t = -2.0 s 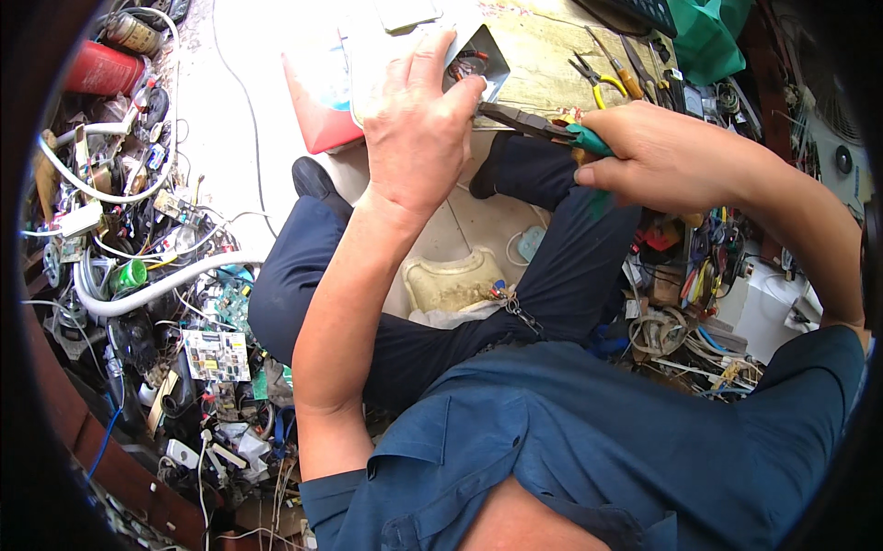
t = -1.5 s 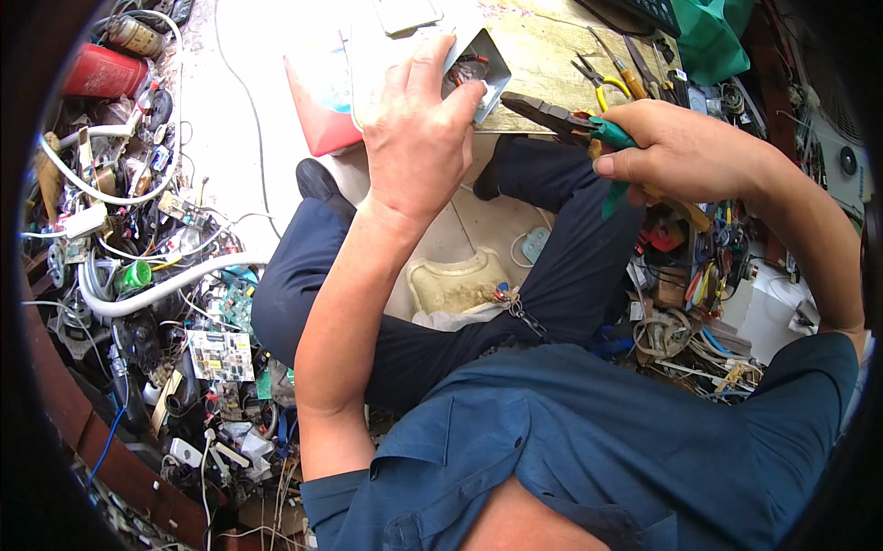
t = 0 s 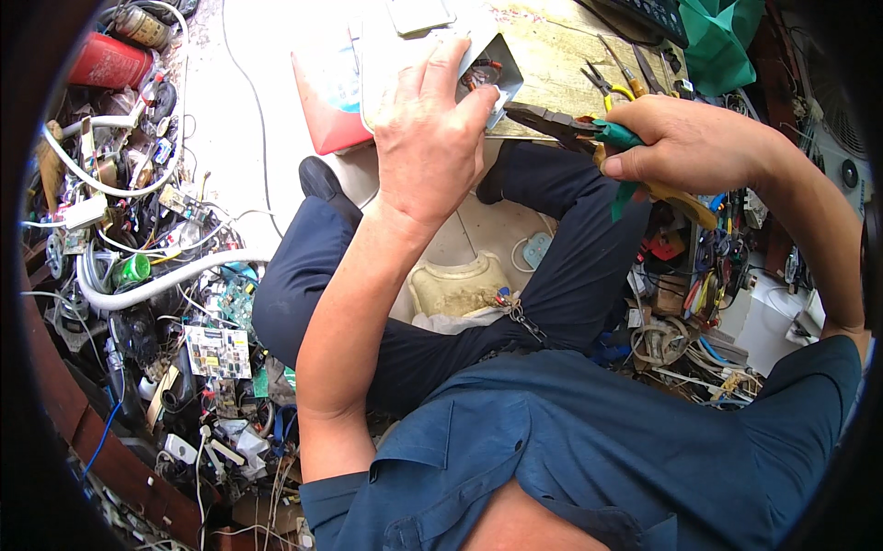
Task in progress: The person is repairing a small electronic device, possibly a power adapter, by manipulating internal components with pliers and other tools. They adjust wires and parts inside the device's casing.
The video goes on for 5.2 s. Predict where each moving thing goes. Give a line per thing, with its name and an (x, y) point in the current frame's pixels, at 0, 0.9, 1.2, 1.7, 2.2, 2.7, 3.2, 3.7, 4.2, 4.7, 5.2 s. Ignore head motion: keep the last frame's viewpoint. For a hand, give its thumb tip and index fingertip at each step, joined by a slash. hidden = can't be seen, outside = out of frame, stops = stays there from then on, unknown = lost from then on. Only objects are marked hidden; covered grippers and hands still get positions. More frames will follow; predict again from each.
right hand: (608, 166)/(628, 161) (612, 161)/(631, 163) (605, 160)/(627, 163) (605, 161)/(624, 160) (604, 159)/(626, 154) (594, 159)/(626, 155) (594, 160)/(626, 156) (600, 162)/(629, 161) (600, 159)/(627, 159) (589, 171)/(633, 184) (596, 177)/(633, 182)

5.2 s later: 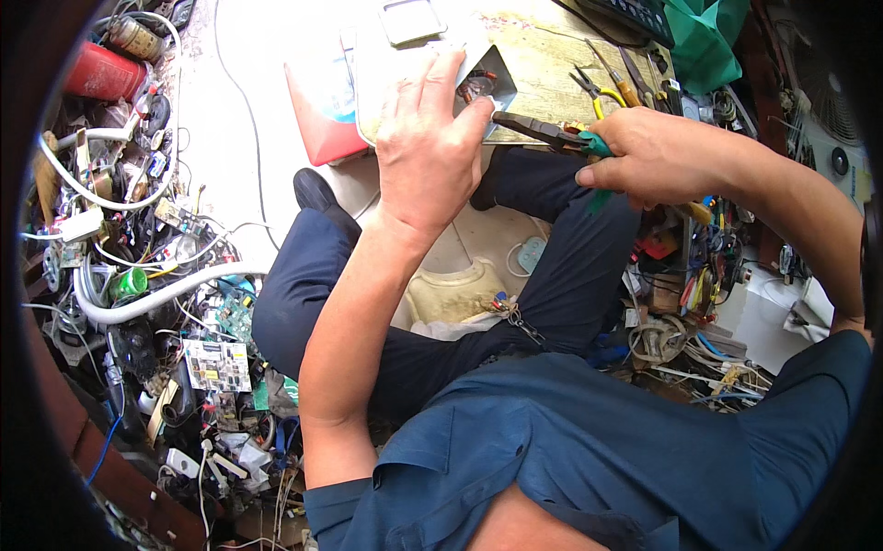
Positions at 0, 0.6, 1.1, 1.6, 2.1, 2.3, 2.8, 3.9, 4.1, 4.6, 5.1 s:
gray metal component box: (477, 87) (461, 67) (426, 59) (409, 64) (433, 75) (431, 74) (434, 69) (466, 107) (468, 106) (466, 107) (424, 81)
green and yellow combination pliers: (582, 143) (571, 106) (558, 87) stops
left hand: (463, 127)/(480, 104) (453, 116)/(467, 83) (448, 106)/(440, 69) (414, 89)/(400, 68) (392, 83)/(398, 60) (393, 84)/(397, 61) (450, 110)/(435, 74) (460, 149)/(477, 117) (461, 150)/(475, 117) (458, 143)/(473, 115) (424, 117)/(421, 87)
right hand: (586, 178)/(623, 182) (570, 132)/(583, 100) (490, 131)/(500, 82) (448, 98)/(451, 51) (472, 81)/(469, 45) (472, 82)/(472, 46) (459, 115)/(477, 70) (500, 145)/(488, 137) (500, 144)/(487, 137) (495, 148)/(483, 139) (582, 176)/(586, 149)

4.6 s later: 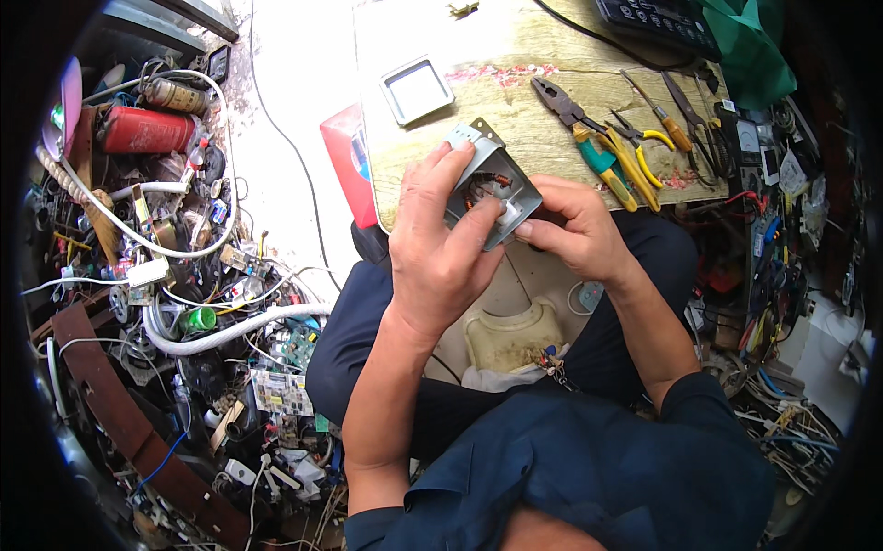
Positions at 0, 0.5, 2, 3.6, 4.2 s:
gray metal component box: (486, 187) (438, 163) (398, 260) (359, 238) (375, 256)
left hand: (481, 226)/(490, 202) (444, 201)/(435, 173) (391, 285)/(362, 253) (341, 266)/(315, 230) (358, 286)/(353, 260)
right hand: (520, 230)/(508, 219) (621, 246)/(627, 214) (761, 235)/(760, 234) (760, 244)/(762, 244) (771, 228)/(772, 224)

